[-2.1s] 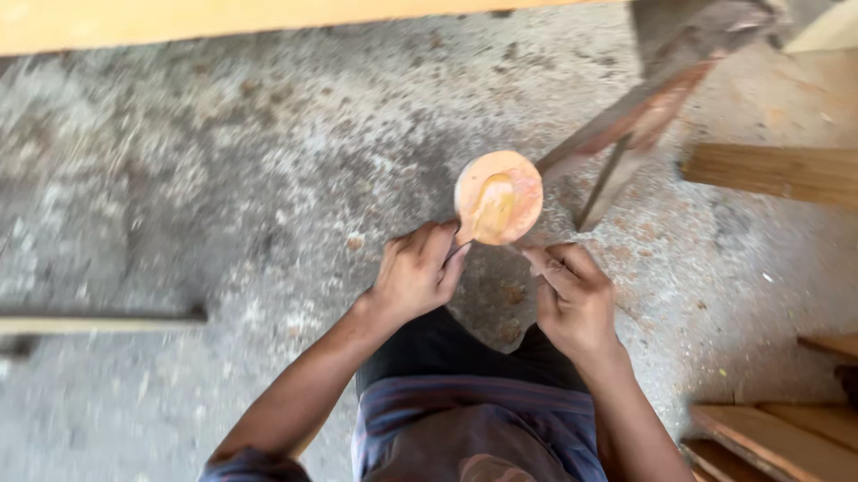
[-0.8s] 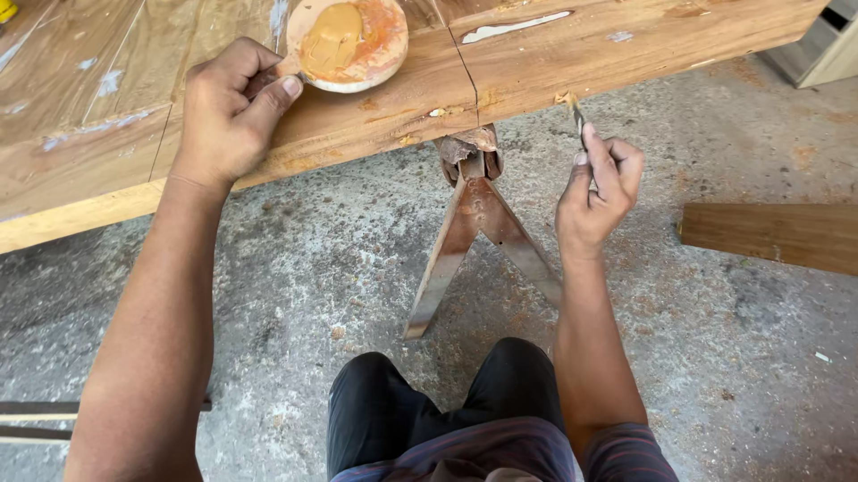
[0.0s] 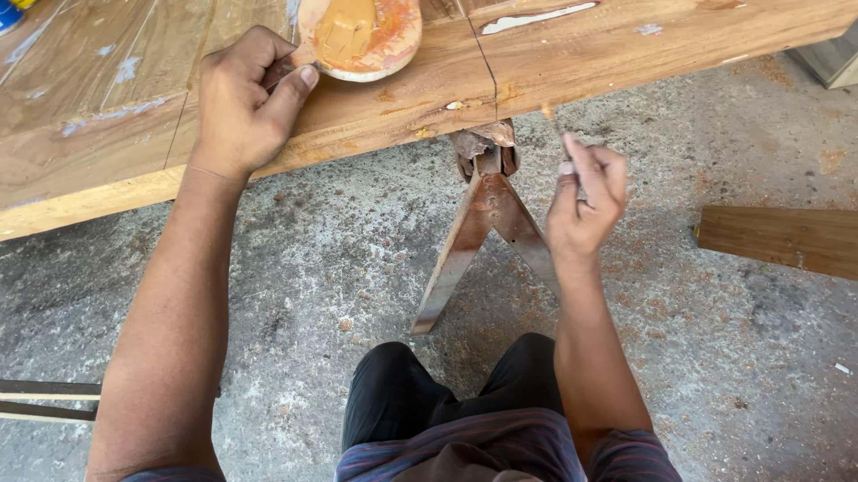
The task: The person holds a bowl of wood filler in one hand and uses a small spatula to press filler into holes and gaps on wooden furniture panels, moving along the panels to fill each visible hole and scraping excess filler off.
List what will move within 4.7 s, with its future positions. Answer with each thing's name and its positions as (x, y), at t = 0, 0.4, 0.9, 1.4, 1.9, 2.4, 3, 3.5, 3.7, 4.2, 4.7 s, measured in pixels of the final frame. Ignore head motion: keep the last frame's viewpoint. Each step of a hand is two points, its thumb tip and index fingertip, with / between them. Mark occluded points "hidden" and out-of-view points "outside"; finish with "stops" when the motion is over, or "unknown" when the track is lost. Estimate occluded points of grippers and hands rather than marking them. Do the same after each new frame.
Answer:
round handled bowl of wood filler: (358, 29) (362, 34) (367, 37) (370, 38) (374, 43) (371, 43) (369, 45) (368, 44) (368, 43) (368, 34) (415, 19)
small dark-handled metal spatula: (564, 142) (562, 141) (568, 118) (546, 122) (516, 121) (614, 108) (594, 120) (594, 128) (602, 131) (601, 139) (666, 148)
left hand: (302, 75)/(288, 77) (305, 79)/(290, 80) (311, 79)/(294, 76) (317, 80)/(300, 77) (316, 84)/(300, 80) (312, 87)/(301, 82) (312, 87)/(298, 84) (310, 85)/(295, 84) (308, 83)/(294, 82) (314, 71)/(298, 67) (366, 56)/(352, 64)
right hand: (564, 164)/(562, 139) (568, 164)/(565, 138) (571, 150)/(572, 117) (565, 153)/(563, 122) (567, 157)/(549, 124) (631, 132)/(631, 110) (596, 152)/(604, 122) (601, 146)/(598, 119) (601, 145)/(601, 118) (604, 145)/(605, 117) (655, 170)/(665, 143)

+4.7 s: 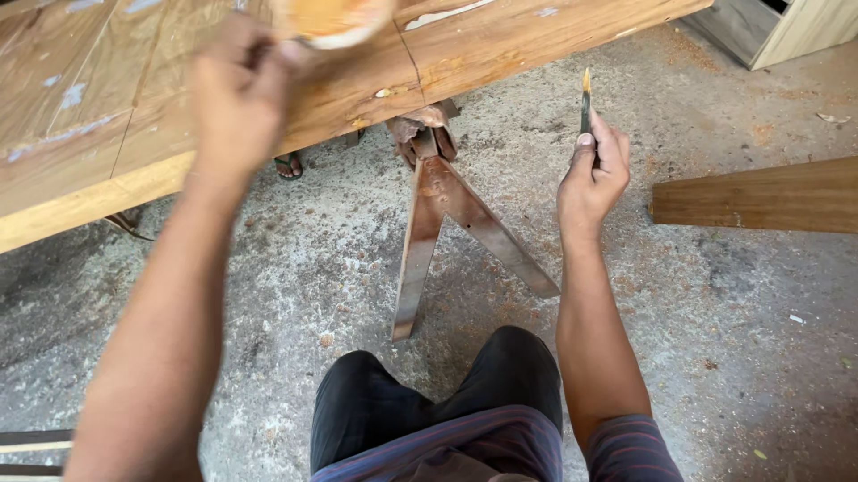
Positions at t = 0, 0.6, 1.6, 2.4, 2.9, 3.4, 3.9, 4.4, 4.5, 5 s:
round handled bowl of wood filler: (334, 12) (474, 4) (488, 235) (539, 220) (541, 223) (547, 224) (594, 221) (559, 212) stops
small dark-handled metal spatula: (586, 115) (566, 80) (592, 79) (566, 84) (567, 110) (570, 121) (568, 93) (609, 66) (600, 70) (605, 78)
left hand: (293, 48)/(281, 58) (442, 40)/(428, 49) (458, 277)/(450, 265) (516, 251)/(507, 243) (525, 252)/(521, 241) (530, 248)/(526, 236) (536, 249)/(533, 234) (532, 243)/(526, 233) stops
right hand: (581, 137)/(584, 111) (556, 98)/(578, 66) (596, 102)/(600, 72) (567, 103)/(568, 79) (569, 116)/(575, 86) (572, 115)/(565, 86) (585, 108)/(585, 76) (594, 95)/(613, 68) (583, 99)/(603, 74) (608, 103)/(610, 74)

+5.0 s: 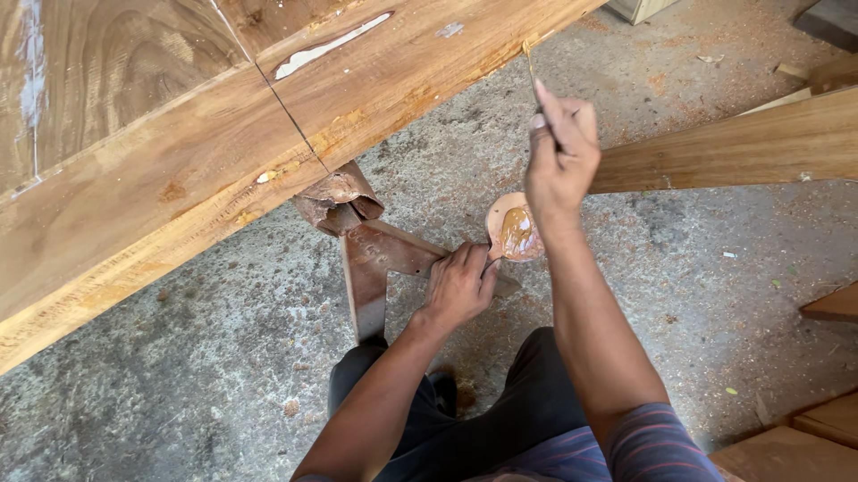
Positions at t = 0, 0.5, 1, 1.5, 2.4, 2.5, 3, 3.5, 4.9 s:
round handled bowl of wood filler: (517, 226) (513, 228) (520, 225) (523, 221) (493, 207) stops
small dark-handled metal spatula: (535, 86) (513, 106) (585, 97) (549, 244) (588, 57) (581, 52) (578, 59) (575, 60) (584, 51)
left hand: (492, 267)/(484, 256) (493, 265)/(483, 256) (496, 265)/(487, 253) (499, 267)/(489, 256) (472, 254)/(461, 236) stops
right hand: (542, 111)/(540, 81) (520, 124)/(513, 97) (588, 117)/(584, 100) (571, 258)/(554, 244) (580, 85)/(589, 54) (579, 79)/(590, 50) (581, 82)/(583, 56) (579, 79)/(579, 50) (572, 90)/(569, 59)

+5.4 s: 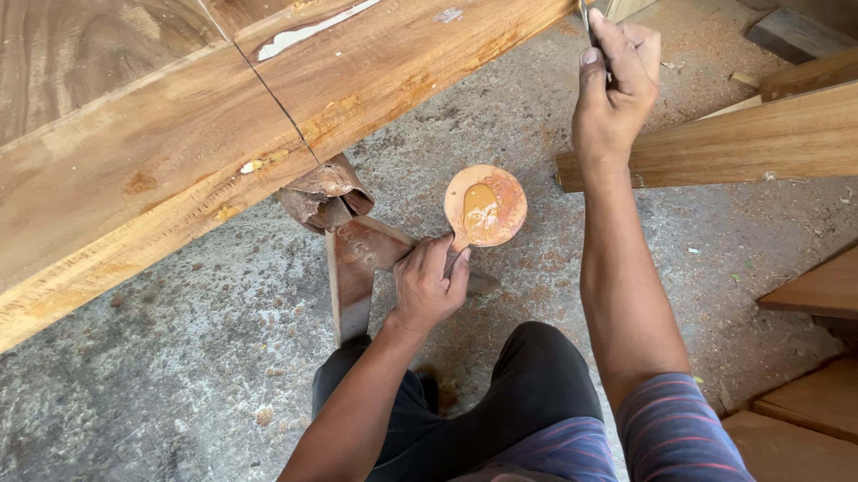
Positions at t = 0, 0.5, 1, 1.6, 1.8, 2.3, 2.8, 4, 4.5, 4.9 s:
small dark-handled metal spatula: (590, 29) (575, 37) (570, 36) (577, 31) (572, 32) (578, 37) (574, 51) (581, 78) (588, 50) (585, 53)
right hand: (591, 55)/(593, 20) (587, 60)/(593, 26) (574, 56)/(572, 28) (586, 45)/(585, 7) (584, 50)/(589, 8) (576, 65)/(584, 28) (579, 70)/(581, 38) (580, 71)/(581, 66) (582, 72)/(585, 42) (576, 66)/(586, 35)

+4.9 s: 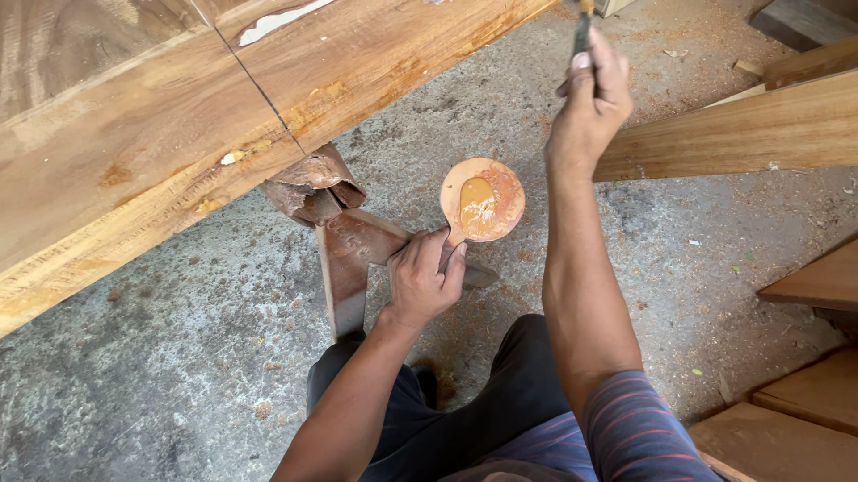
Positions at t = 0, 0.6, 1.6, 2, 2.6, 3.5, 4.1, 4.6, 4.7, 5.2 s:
round handled bowl of wood filler: (483, 199) (484, 198) (483, 198) (481, 197) (491, 227) outside outside outside outside outside
small dark-handled metal spatula: (583, 36) (569, 34) (577, 17) (550, 36) (511, 160) (162, 401) hidden outside outside outside
left hand: (458, 248)/(448, 231) (460, 247)/(448, 230) (460, 245)/(450, 228) (461, 245)/(451, 233) (478, 274)/(467, 265) outside unknown
right hand: (574, 51)/(584, 17) (580, 47)/(580, 17) (567, 49)/(570, 17) (570, 45)/(572, 9) (519, 167)/(509, 153) (191, 436)/(189, 392) unknown

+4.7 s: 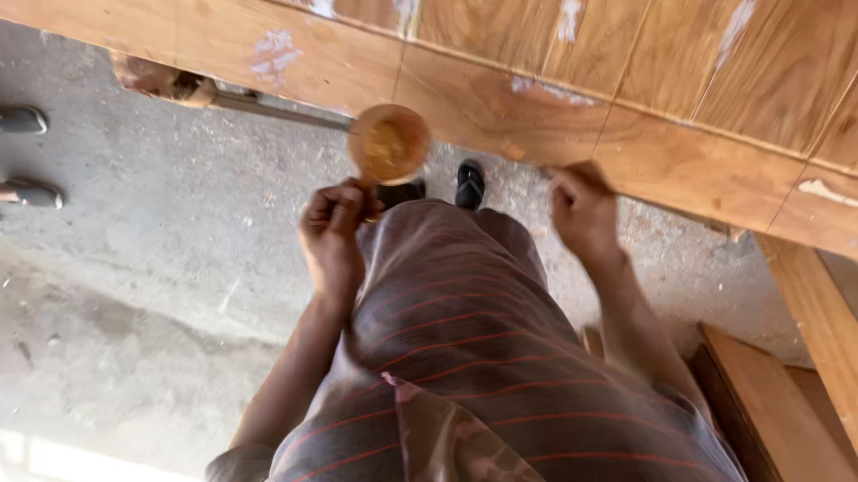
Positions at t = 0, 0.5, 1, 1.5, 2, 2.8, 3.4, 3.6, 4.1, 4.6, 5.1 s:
round handled bowl of wood filler: (389, 143) (344, 139) (347, 128) (339, 120) (350, 109) (359, 113) (372, 111) (375, 110) (385, 112) stops
small dark-handled metal spatula: (550, 173) (562, 142) (561, 139) (556, 136) (565, 133) (614, 64) (598, 66) (587, 62) (598, 75) (641, 89) (637, 101)
left hand: (353, 194)/(359, 192) (354, 204)/(350, 189) (353, 198)/(354, 184) (355, 188)/(358, 174) (362, 180)/(366, 167) (367, 180)/(371, 166) (379, 183)/(379, 165) (380, 182)/(381, 165) stops
right hand: (554, 183)/(545, 169) (574, 160)/(563, 138) (577, 154)/(563, 137) (576, 148)/(560, 136) (580, 152)/(565, 134) (631, 82)/(615, 70) (620, 70)/(602, 64) (610, 70)/(594, 64) (628, 79)/(613, 68) (656, 104)/(646, 86) (658, 105)/(642, 94)

